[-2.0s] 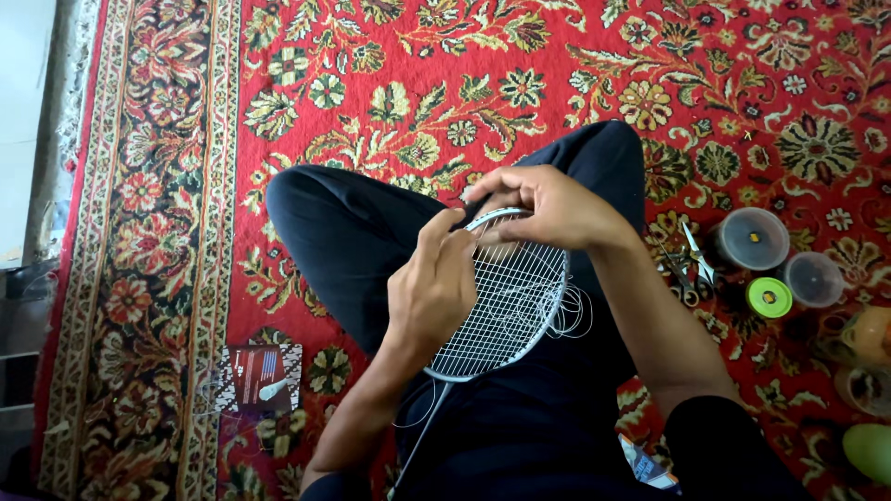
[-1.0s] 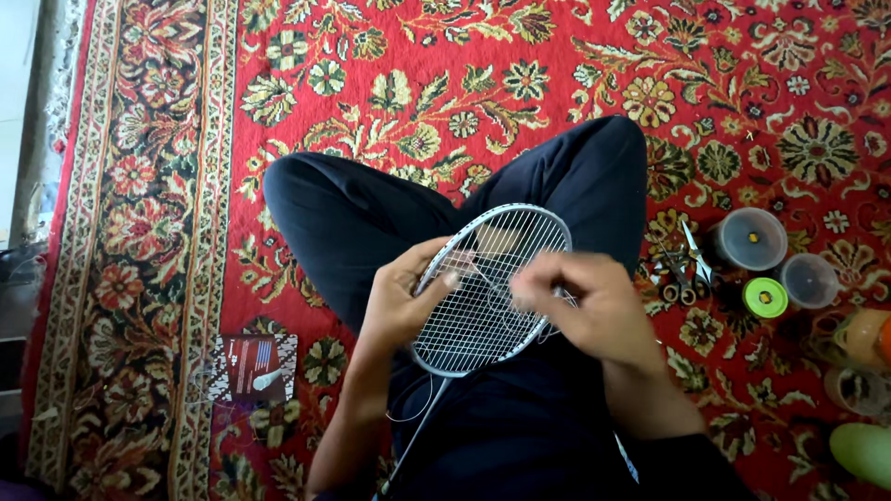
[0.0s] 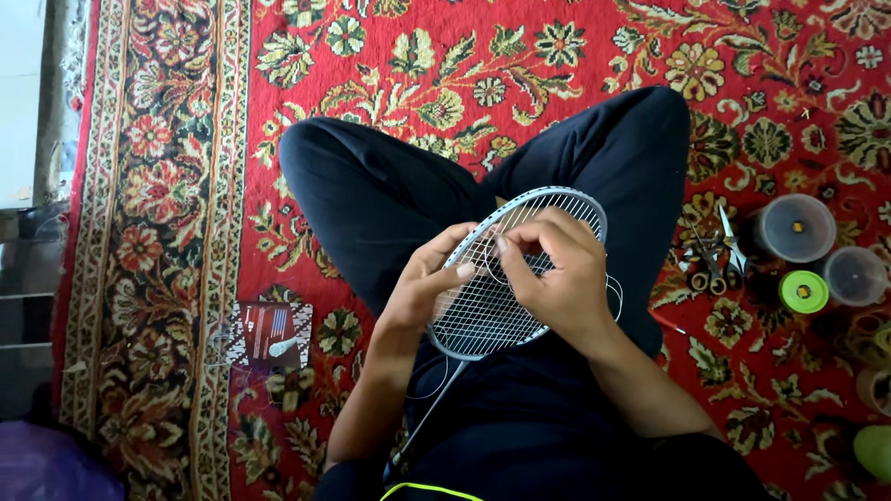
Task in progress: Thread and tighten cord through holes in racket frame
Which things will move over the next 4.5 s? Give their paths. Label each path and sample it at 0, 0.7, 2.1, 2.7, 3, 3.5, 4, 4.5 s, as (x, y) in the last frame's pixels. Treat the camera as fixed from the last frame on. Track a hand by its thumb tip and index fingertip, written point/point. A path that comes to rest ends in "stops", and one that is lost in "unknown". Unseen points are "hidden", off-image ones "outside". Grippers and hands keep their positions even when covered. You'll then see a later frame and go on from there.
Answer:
white badminton racket: (504, 289) (504, 292) (395, 243) (475, 278) (476, 278) (482, 279) stops
white racket string: (497, 262) (499, 264) (558, 214) (582, 305) (579, 294) (584, 304) (583, 302) (513, 252)
left hand: (474, 271)/(488, 229) (475, 279)/(492, 235) (354, 154)/(358, 173) (454, 170)/(432, 201) (453, 171)/(435, 200) (467, 179)/(446, 199) (470, 186)/(437, 182) (468, 212)/(461, 216)
right hand: (499, 236)/(503, 244) (501, 241)/(504, 247) (730, 169)/(725, 181) (566, 259)/(565, 262) (564, 265)/(563, 265) (567, 270)/(563, 236) (561, 262)/(558, 221) (558, 254)/(562, 211)

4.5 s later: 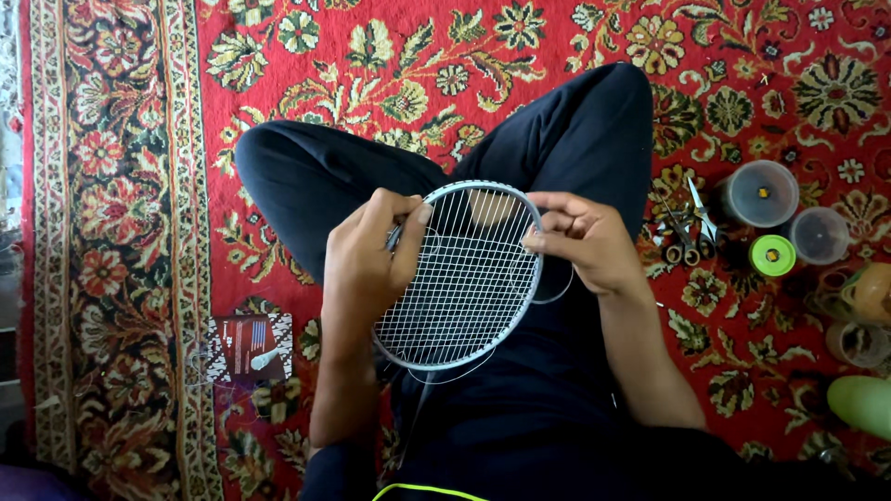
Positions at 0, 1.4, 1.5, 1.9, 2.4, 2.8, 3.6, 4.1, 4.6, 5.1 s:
white badminton racket: (457, 278) (471, 294) (471, 295) (471, 299) (474, 299) (476, 297) (482, 295) (483, 294) (482, 300) (482, 301)
white racket string: (480, 245) (472, 256) (473, 259) (468, 260) (444, 245) (435, 243) (373, 252) (368, 247) (373, 275) (424, 237)
left hand: (428, 209)/(420, 214) (447, 234)/(442, 236) (446, 234)/(441, 236) (447, 235)/(442, 236) (451, 235)/(448, 234) (454, 232)/(454, 232) (467, 240)/(476, 228) (461, 236)/(462, 230) (451, 274)/(459, 242) (445, 244)/(452, 234)
right hand: (527, 242)/(529, 198) (523, 244)/(520, 182) (523, 242)/(519, 182) (511, 241)/(503, 185) (503, 237)/(497, 184) (497, 239)/(490, 187) (479, 227)/(471, 187) (476, 232)/(456, 168) (471, 231)/(455, 196) (457, 246)/(437, 206)

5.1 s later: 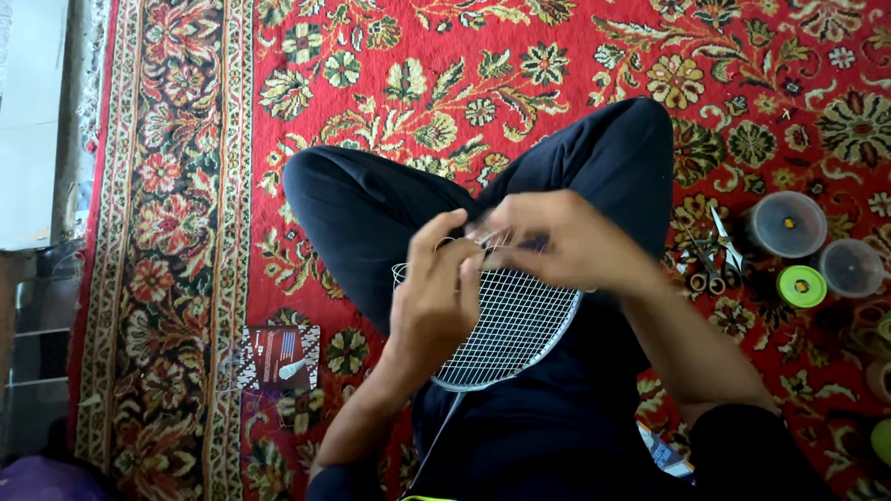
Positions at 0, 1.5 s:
white racket string: (452, 250) (469, 297)
left hand: (472, 258)/(478, 248) (449, 301)/(474, 264)
right hand: (482, 259)/(465, 223) (476, 269)/(482, 270)

